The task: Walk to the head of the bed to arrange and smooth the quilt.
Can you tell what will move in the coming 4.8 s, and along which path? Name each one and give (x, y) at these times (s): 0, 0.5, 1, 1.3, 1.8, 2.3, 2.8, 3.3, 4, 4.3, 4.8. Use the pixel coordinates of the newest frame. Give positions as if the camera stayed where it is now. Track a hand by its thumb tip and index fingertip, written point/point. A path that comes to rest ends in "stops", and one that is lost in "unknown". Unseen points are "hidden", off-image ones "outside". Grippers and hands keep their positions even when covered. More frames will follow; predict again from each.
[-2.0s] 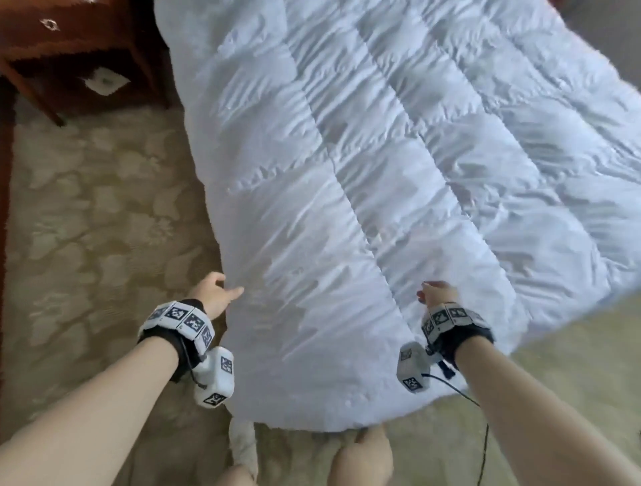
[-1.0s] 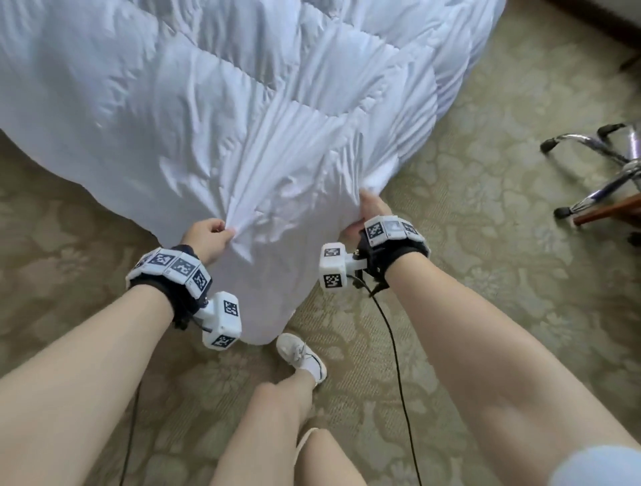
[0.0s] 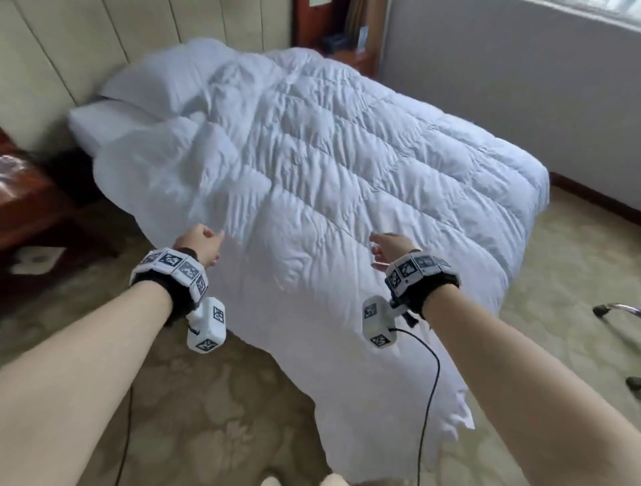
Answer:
white quilt: (340, 200) (340, 200) (340, 200) (340, 200) (231, 115) (158, 47) (130, 38) (199, 46) (240, 64) (236, 59) (209, 36)
left hand: (223, 230)/(217, 235) (108, 122)/(105, 131) (78, 91)/(75, 97) (106, 96)/(102, 98) (142, 141)/(144, 144) (70, 56)/(67, 53) (28, 67)/(27, 68) (123, 44)/(124, 48) (176, 67)/(183, 81) (175, 59)/(180, 69) (152, 50)/(149, 52)
right hand: (368, 236)/(368, 243) (247, 123)/(245, 126) (172, 91)/(168, 91) (155, 88)/(169, 104) (180, 130)/(194, 135) (127, 49)/(139, 60) (90, 60)/(101, 69) (165, 39)/(169, 50) (200, 62)/(220, 70) (207, 56)/(208, 68) (174, 37)/(178, 44)

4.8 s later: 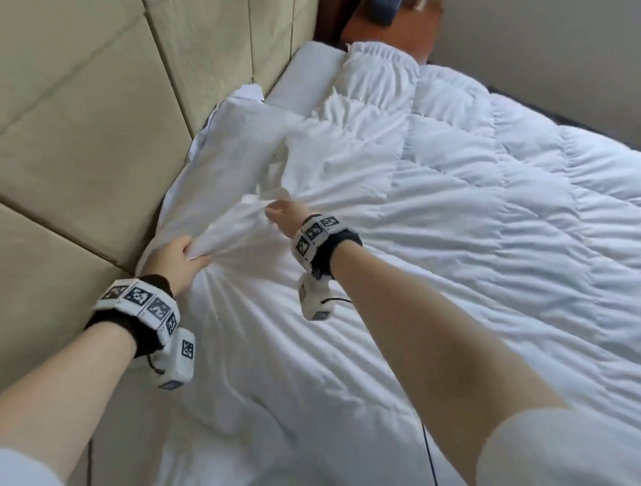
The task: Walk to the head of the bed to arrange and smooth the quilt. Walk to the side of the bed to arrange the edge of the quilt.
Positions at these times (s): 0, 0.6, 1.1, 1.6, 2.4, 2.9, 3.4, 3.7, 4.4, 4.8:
white quilt: (461, 261) (556, 280) stops
left hand: (213, 260)/(198, 258) (393, 313)/(380, 285) outside outside outside outside outside outside outside outside
right hand: (271, 211)/(271, 216) (553, 361)/(527, 358) outside outside outside outside outside outside outside outside

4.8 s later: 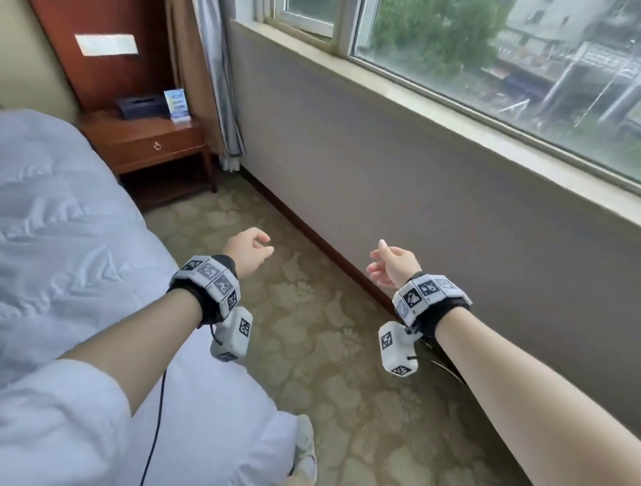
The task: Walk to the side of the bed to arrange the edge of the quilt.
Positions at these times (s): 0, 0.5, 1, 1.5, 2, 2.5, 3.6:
white quilt: (70, 261) (70, 261) (70, 261) (70, 261) (70, 261) outside outside
left hand: (272, 246)/(269, 241) (255, 128)/(251, 128) (145, 95)/(140, 95) (25, 82)/(20, 84) (9, 128)/(2, 137) (36, 167)/(12, 179) (60, 143)/(49, 155)
right hand: (380, 239)/(370, 255) (329, 110)/(325, 123) (201, 65)/(203, 78) (79, 47)/(87, 55) (29, 82)/(33, 86) (29, 122)/(37, 122) (79, 113)/(86, 115)

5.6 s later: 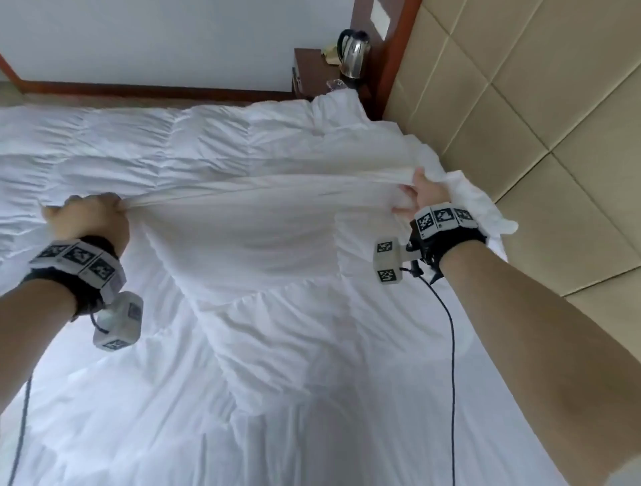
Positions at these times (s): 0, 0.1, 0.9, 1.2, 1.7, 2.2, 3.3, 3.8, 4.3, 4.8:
white quilt: (240, 240) (230, 221) (262, 213) (265, 220) (272, 217) (170, 220) (170, 220) outside outside outside
right hand: (411, 168)/(408, 173) (406, 128)/(401, 142) (378, 228)/(409, 207) (367, 211)/(365, 202) (414, 210)/(417, 210) (304, 199)/(300, 197) outside outside outside outside

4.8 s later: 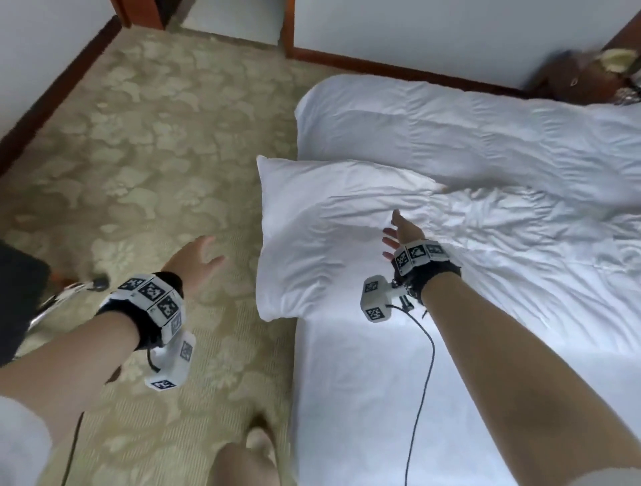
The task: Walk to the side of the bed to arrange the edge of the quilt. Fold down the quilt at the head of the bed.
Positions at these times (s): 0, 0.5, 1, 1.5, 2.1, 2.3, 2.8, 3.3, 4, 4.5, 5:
white quilt: (471, 195) (471, 195) (415, 187) (421, 158) (415, 127) (576, 207) stops
left hand: (226, 255)/(215, 237) (305, 144)/(300, 135) (358, 171)/(359, 165) (357, 138)/(350, 124) (286, 66)/(298, 69) (289, 15)/(297, 19) outside outside outside outside outside
right hand: (391, 209)/(387, 223) (405, 163)/(415, 174) (400, 182)/(400, 160) (399, 137)/(398, 137) (331, 73)/(345, 72) (330, 18)/(342, 23) outside outside outside outside/(639, 1) outside

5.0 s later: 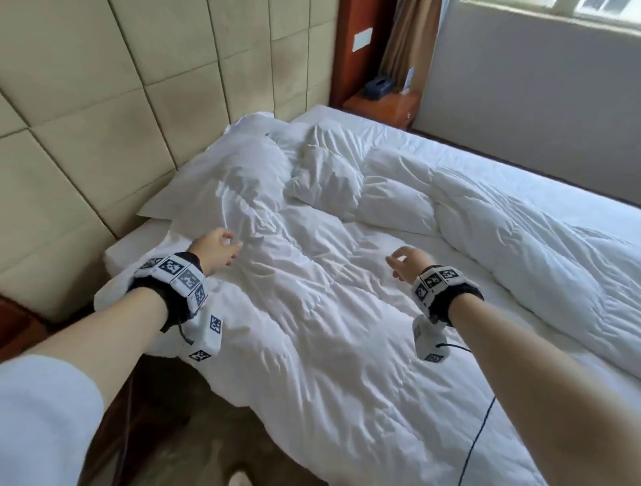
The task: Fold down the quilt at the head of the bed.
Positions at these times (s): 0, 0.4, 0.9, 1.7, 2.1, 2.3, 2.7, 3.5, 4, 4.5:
white quilt: (391, 281) (391, 281) (391, 281) (347, 249) (337, 210) (340, 198) (351, 224) (407, 314) stops
left hand: (239, 241)/(234, 240) (257, 190)/(249, 188) (288, 166)/(280, 165) (295, 173)/(293, 174) (264, 126)/(265, 132) (248, 108)/(251, 111) (239, 145)/(237, 150) (248, 151)/(242, 141) (380, 202)/(378, 189) (498, 349)/(490, 325)
right hand: (384, 256)/(389, 259) (370, 215)/(372, 223) (372, 195)/(372, 205) (375, 202)/(379, 234) (342, 170)/(350, 176) (327, 171)/(326, 172) (322, 195)/(319, 193) (361, 199)/(350, 200) (509, 325)/(491, 322) outside

